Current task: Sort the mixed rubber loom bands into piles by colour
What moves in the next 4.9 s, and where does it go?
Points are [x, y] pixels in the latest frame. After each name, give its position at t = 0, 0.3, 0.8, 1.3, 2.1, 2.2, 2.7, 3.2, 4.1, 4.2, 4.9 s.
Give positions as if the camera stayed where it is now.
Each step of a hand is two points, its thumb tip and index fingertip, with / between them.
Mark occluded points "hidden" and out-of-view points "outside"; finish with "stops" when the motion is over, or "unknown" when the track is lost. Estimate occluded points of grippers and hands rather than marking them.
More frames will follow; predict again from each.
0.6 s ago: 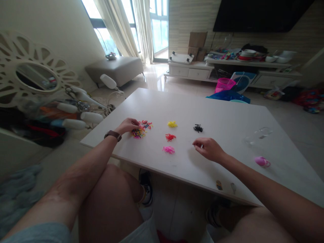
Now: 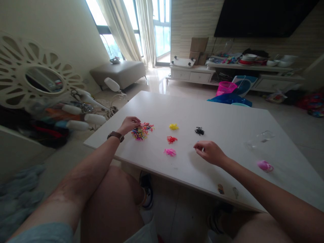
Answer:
red loom band: hidden hidden hidden hidden hidden hidden hidden [178, 136] [186, 140] [179, 135] [168, 136]
left hand: [143, 125]/[141, 124] [144, 126]/[142, 124] [146, 124]/[143, 124] [149, 129]/[147, 127] [145, 124]/[143, 124] [145, 125]/[144, 123] [149, 125]/[147, 124] [178, 136]/[179, 135] [186, 141]/[187, 137] [180, 135]/[179, 132] [168, 134]/[169, 133]
right hand: [197, 150]/[194, 151] [197, 150]/[195, 152] [197, 150]/[194, 152] [197, 150]/[194, 151] [197, 150]/[194, 152] [197, 150]/[194, 152] [197, 150]/[195, 151] [194, 152]/[187, 144] [196, 143]/[194, 144] [197, 143]/[195, 144] [195, 146]/[194, 147]

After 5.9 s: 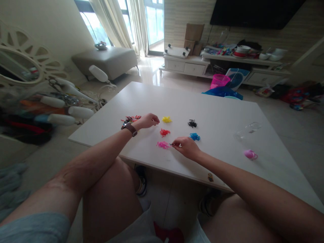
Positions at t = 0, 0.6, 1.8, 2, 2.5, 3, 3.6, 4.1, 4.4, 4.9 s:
red loom band: [158, 124] [164, 129] hidden hidden hidden hidden hidden hidden hidden hidden
left hand: [157, 125]/[159, 124] [164, 129]/[165, 129] [135, 116]/[135, 115] [131, 118]/[129, 116] [132, 120]/[130, 120] [124, 122]/[124, 120] [128, 118]/[128, 118] [131, 119]/[130, 117] [130, 118]/[130, 116] [131, 117]/[132, 119]
right hand: [173, 145]/[172, 147] [173, 141]/[171, 142] [206, 134]/[205, 131] [208, 136]/[207, 133] [208, 133]/[208, 131] [208, 133]/[207, 131] stops

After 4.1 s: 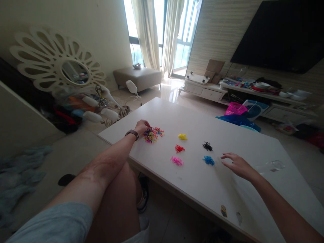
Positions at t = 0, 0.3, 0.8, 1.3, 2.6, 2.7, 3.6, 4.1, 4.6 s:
red loom band: hidden hidden hidden hidden [166, 133] [166, 132] [189, 137] [202, 152] [194, 144]
black loom band: hidden hidden hidden hidden hidden hidden hidden [202, 151] [213, 148]
left hand: [151, 129]/[150, 127] [150, 128]/[151, 126] [152, 127]/[151, 129] [151, 128]/[151, 128] [164, 135]/[166, 134] [165, 134]/[167, 134] [191, 137]/[190, 137] [206, 152]/[201, 150] [195, 145]/[193, 145]
right hand: [222, 161]/[221, 159] [223, 161]/[221, 159] [222, 161]/[221, 159] [221, 162]/[220, 160] [220, 162]/[218, 161] [220, 162]/[218, 160] [217, 158]/[215, 156] [207, 161]/[202, 148] [215, 154]/[213, 147]

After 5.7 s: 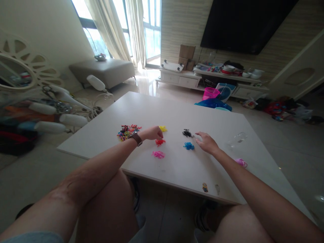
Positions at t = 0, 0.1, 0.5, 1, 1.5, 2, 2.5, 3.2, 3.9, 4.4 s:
left hand: [161, 138]/[162, 139] [161, 137]/[162, 138] [160, 138]/[162, 139] [136, 130]/[135, 129] [132, 135]/[132, 134] [135, 130]/[133, 131] [135, 135]/[135, 135] [134, 129]/[133, 130] [155, 127]/[156, 128] [159, 127]/[160, 126]
right hand: [197, 139]/[195, 134] [197, 139]/[195, 134] [196, 140]/[194, 136] [198, 143]/[196, 140] [198, 143]/[197, 143] stops

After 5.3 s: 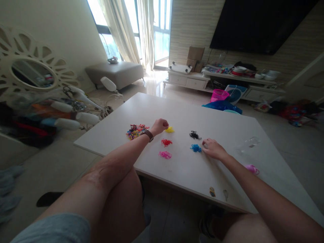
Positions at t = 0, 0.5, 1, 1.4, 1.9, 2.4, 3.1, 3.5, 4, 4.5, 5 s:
pink loom band: hidden [165, 139] [162, 138] [167, 153] hidden hidden hidden hidden hidden hidden hidden
left hand: [167, 128]/[168, 127] [165, 140]/[166, 139] [163, 140]/[163, 139] [166, 154]/[168, 153] [161, 139]/[163, 138] [160, 139]/[163, 138] [146, 127]/[146, 126] [137, 136]/[139, 133] [140, 132]/[139, 132] stops

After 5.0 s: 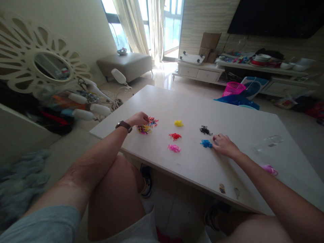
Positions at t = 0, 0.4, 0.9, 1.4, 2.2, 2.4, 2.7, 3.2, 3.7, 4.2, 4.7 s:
blue loom band: hidden hidden [179, 130] [194, 139] [203, 142] [203, 142] hidden hidden hidden hidden hidden
yellow loom band: hidden hidden hidden [194, 135] [176, 122] [175, 123] [176, 123] hidden hidden hidden hidden
left hand: [149, 125]/[149, 124] [153, 125]/[155, 124] [178, 131]/[179, 130] [194, 137]/[195, 136] [176, 123]/[178, 121] [175, 125]/[177, 122] [176, 124]/[179, 122] [175, 123]/[177, 120] [163, 117]/[165, 114] [150, 120]/[149, 120] [149, 126]/[146, 126]
right hand: [213, 144]/[213, 142] [213, 144]/[213, 142] [203, 142]/[198, 137] [200, 147]/[192, 140] [205, 142]/[199, 137] [206, 142]/[201, 138] [208, 140]/[204, 138] [210, 140]/[207, 141] [212, 145]/[213, 148] [212, 143]/[212, 145] [211, 142]/[210, 144]

